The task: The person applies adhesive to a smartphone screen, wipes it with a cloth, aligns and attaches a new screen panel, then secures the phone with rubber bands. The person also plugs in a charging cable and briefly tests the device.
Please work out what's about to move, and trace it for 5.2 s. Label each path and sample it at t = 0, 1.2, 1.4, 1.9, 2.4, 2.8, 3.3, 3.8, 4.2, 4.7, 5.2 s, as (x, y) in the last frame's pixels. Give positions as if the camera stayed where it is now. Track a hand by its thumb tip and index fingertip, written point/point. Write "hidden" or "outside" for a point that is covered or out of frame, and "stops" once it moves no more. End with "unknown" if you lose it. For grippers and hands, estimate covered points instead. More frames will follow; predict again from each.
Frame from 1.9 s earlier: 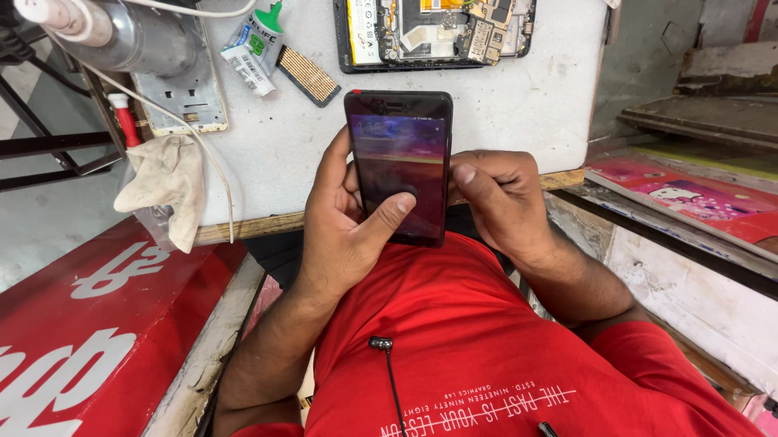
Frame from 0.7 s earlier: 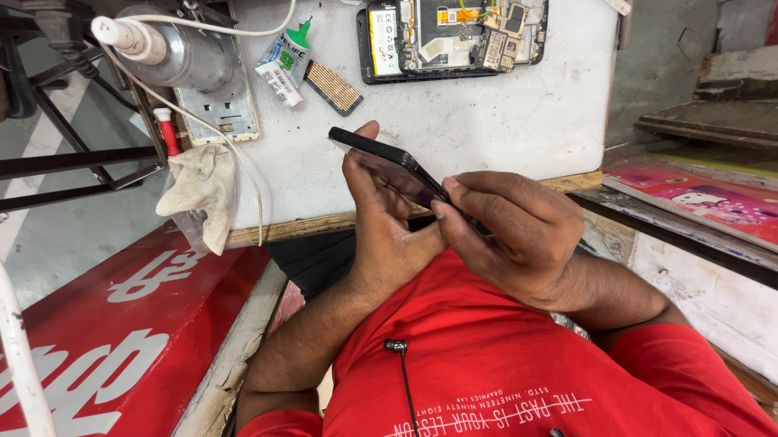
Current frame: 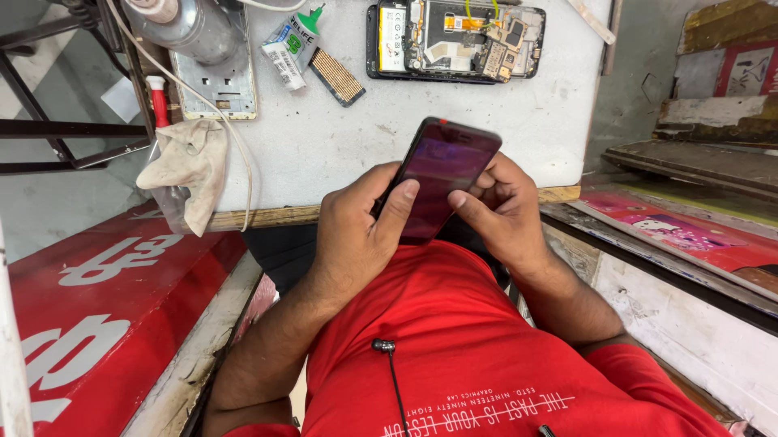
black smartphone: (438, 176) (439, 224) (417, 218) (403, 206) (435, 192) (414, 162) (396, 165) (403, 160) (422, 170) (425, 150) (490, 72)
clear protective film: hidden hidden hidden hidden hidden hidden hidden hidden (422, 170) (419, 140) (484, 88)
left hand: (415, 185)/(415, 169) (422, 235)/(401, 202) (398, 222)/(391, 194) (409, 206)/(398, 183) (432, 199)/(426, 172) (418, 163)/(404, 146) (401, 152)/(390, 138) (381, 132)/(387, 87) (417, 136)/(434, 92) (378, 98)/(377, 79) (437, 110)/(453, 96)
right hand: (459, 195)/(456, 167) (467, 218)/(469, 198) (446, 224)/(445, 200) (422, 216)/(416, 197) (440, 202)/(441, 178) (445, 157)/(435, 142) (436, 128)/(423, 110) (490, 159)/(413, 150) (455, 151)/(384, 172) (468, 126)/(391, 131) (533, 67)/(464, 41)

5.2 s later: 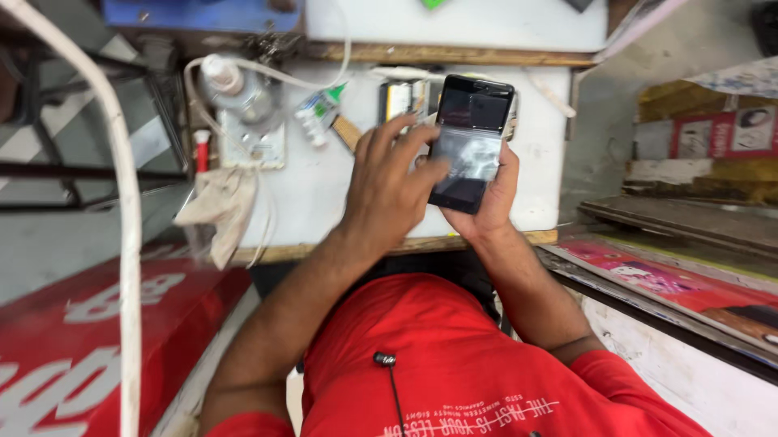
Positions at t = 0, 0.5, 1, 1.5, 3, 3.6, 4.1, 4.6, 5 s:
black smartphone: (470, 143) (497, 138) (494, 141) (487, 146) (487, 153) (481, 156) (471, 164) (467, 171) (465, 179)
clear protective film: (467, 158) (441, 255) (443, 256) (436, 257) (441, 257) (461, 217) (469, 188) hidden hidden
left hand: (430, 174)/(443, 164) (407, 265)/(411, 257) (409, 271)/(413, 263) (405, 263)/(406, 254) (414, 261)/(411, 254) (432, 241)/(435, 228) (446, 229)/(446, 203) (340, 277)/(341, 255) (328, 277)/(327, 281)
right hand: (505, 141)/(449, 119) (534, 136)/(481, 108) (532, 141)/(478, 115) (537, 143)/(474, 112) (525, 151)/(468, 128) (534, 157)/(463, 130) (520, 165)/(445, 147) (520, 169)/(444, 152) (471, 209)/(438, 154)

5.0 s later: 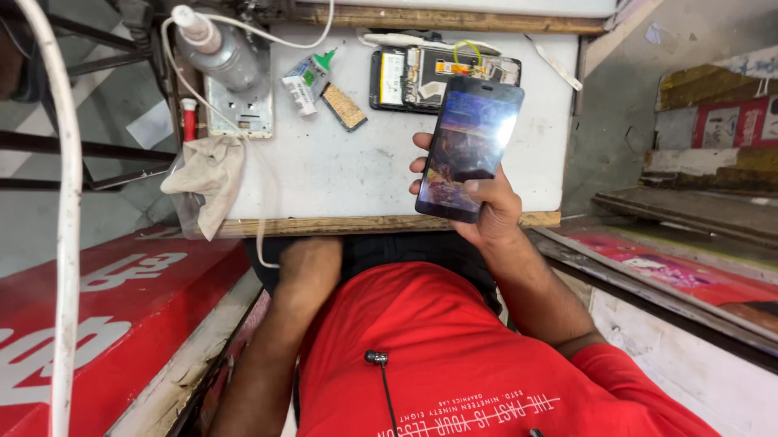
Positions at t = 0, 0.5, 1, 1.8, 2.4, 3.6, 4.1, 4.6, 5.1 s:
black smartphone: (469, 148) (455, 124) (463, 115) (466, 117) (434, 129) (479, 129) (414, 176) stops
white charging cable: (247, 140) (277, 158) (282, 153) (285, 147) (277, 156) (261, 129) (253, 147) (269, 145) (267, 144)
left hand: (328, 253)/(327, 258) (429, 215)/(427, 190) (428, 207)/(429, 196) (427, 204)/(433, 197) (427, 198)/(431, 190) (418, 205)/(408, 173) (425, 214)/(416, 194) (429, 213)/(420, 192) (418, 218)/(396, 182)
right hand: (473, 180)/(442, 122) (498, 110)/(436, 89) (521, 117)/(444, 86) (527, 120)/(446, 95) (483, 104)/(409, 101) (495, 129)/(464, 98) (462, 173)/(433, 194) (432, 212)/(434, 196) (433, 208)/(435, 193)

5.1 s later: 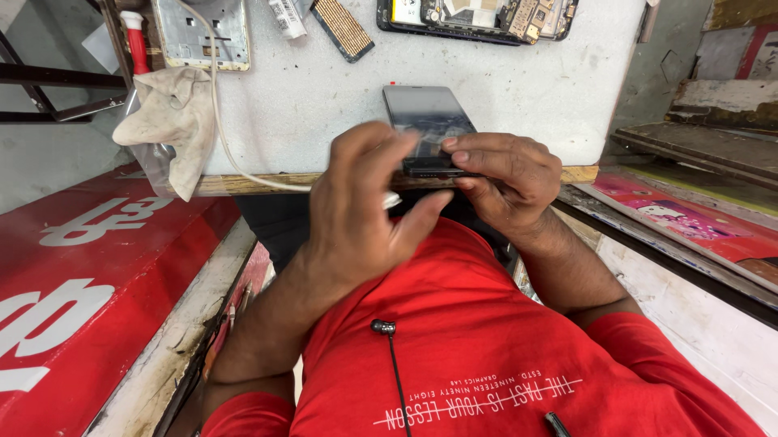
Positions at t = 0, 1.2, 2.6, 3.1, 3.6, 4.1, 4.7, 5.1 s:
black smartphone: (429, 127) (412, 134) (400, 145) (411, 152) (408, 146) (406, 142) (377, 116) (386, 117)
white charging cable: (218, 115) (230, 149) (221, 107) (215, 84) (222, 82) (224, 84) (217, 86) (212, 76)
left hand: (440, 198)/(413, 151) (418, 205)/(408, 185) (386, 168)/(380, 137) (402, 168)/(392, 142) (398, 135)/(392, 135) (397, 133)/(393, 134) (380, 100)/(373, 91) (389, 100)/(380, 73)
right hand: (456, 178)/(459, 157) (418, 172)/(432, 155) (420, 213)/(425, 189) (438, 134)/(434, 114) (426, 137)/(431, 86) (425, 131)/(429, 88) outside outside

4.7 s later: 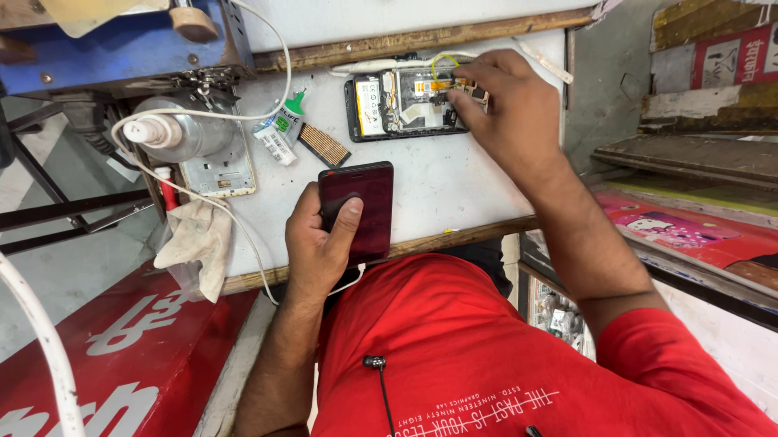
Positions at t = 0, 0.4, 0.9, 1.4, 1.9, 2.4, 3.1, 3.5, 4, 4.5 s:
black smartphone: (359, 212) (364, 215) (397, 252) (301, 168) (439, 253) (453, 230) (432, 261) (423, 254) (417, 226) (402, 207)
white charging cable: (233, 216) (230, 213) (242, 221) (350, 297) (288, 221) (268, 218) (260, 235) (256, 232) (229, 222) (204, 204)
yellow rubber band: (445, 64) (437, 76) (398, 133) (362, 185) (450, 247) (476, 237) (445, 272) (436, 264) (418, 247) (393, 229)
left hand: (358, 201)/(353, 193) (363, 204)/(355, 183) (386, 233)/(396, 199) (258, 152)/(245, 119) (424, 258)/(412, 236) (440, 249)/(428, 224) (433, 252)/(421, 224) (426, 244)/(417, 214) (397, 238)/(402, 198) (398, 245)/(395, 221)
right hand: (457, 99)/(463, 77) (449, 88)/(453, 84) (424, 204)/(426, 209) (464, 291)/(465, 287) (515, 199)/(426, 203) (497, 213)/(458, 211) (462, 221)/(448, 202) (460, 224)/(442, 199) (456, 199)/(439, 177) (449, 199)/(439, 172)

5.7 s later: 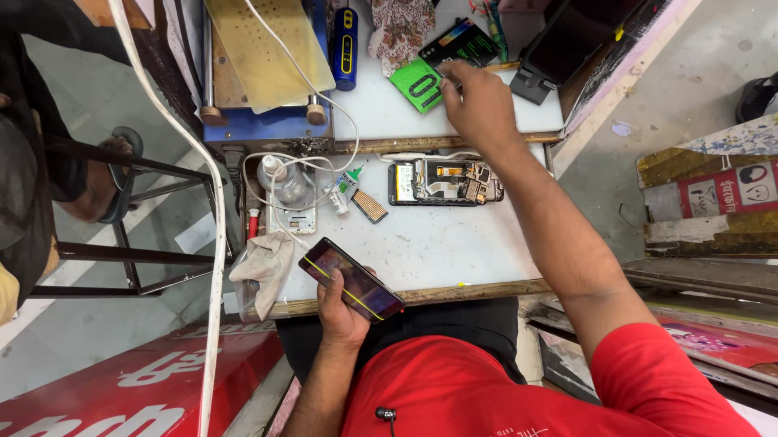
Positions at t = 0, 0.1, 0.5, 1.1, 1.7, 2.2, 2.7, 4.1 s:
black smartphone: (351, 280) (350, 279) (347, 277) (350, 282) (381, 312) (348, 331) (412, 305) (432, 299)
white charging cable: (274, 206) (272, 206) (272, 196) (280, 204) (342, 196) (312, 212) (404, 196) (413, 189)
yellow rubber band: (343, 289) (341, 287) (338, 286) (342, 290) (368, 314) (337, 331) (403, 299) (427, 306)
orange rubber band: hidden hidden hidden hidden (399, 270) (464, 250) (434, 290) hidden
left hand: (335, 273)/(342, 254) (335, 272)/(342, 255) (335, 270)/(342, 253) (345, 275)/(347, 253) (380, 304)/(381, 271) (355, 326)/(357, 288) (423, 309)/(411, 286) (438, 306)/(428, 290)
right hand: (446, 79)/(443, 67) (456, 51)/(453, 35) (473, 3)/outside outside (399, 267)/(398, 269) (551, 199)/(555, 227) (429, 318)/(402, 247) (459, 270)/(444, 273)

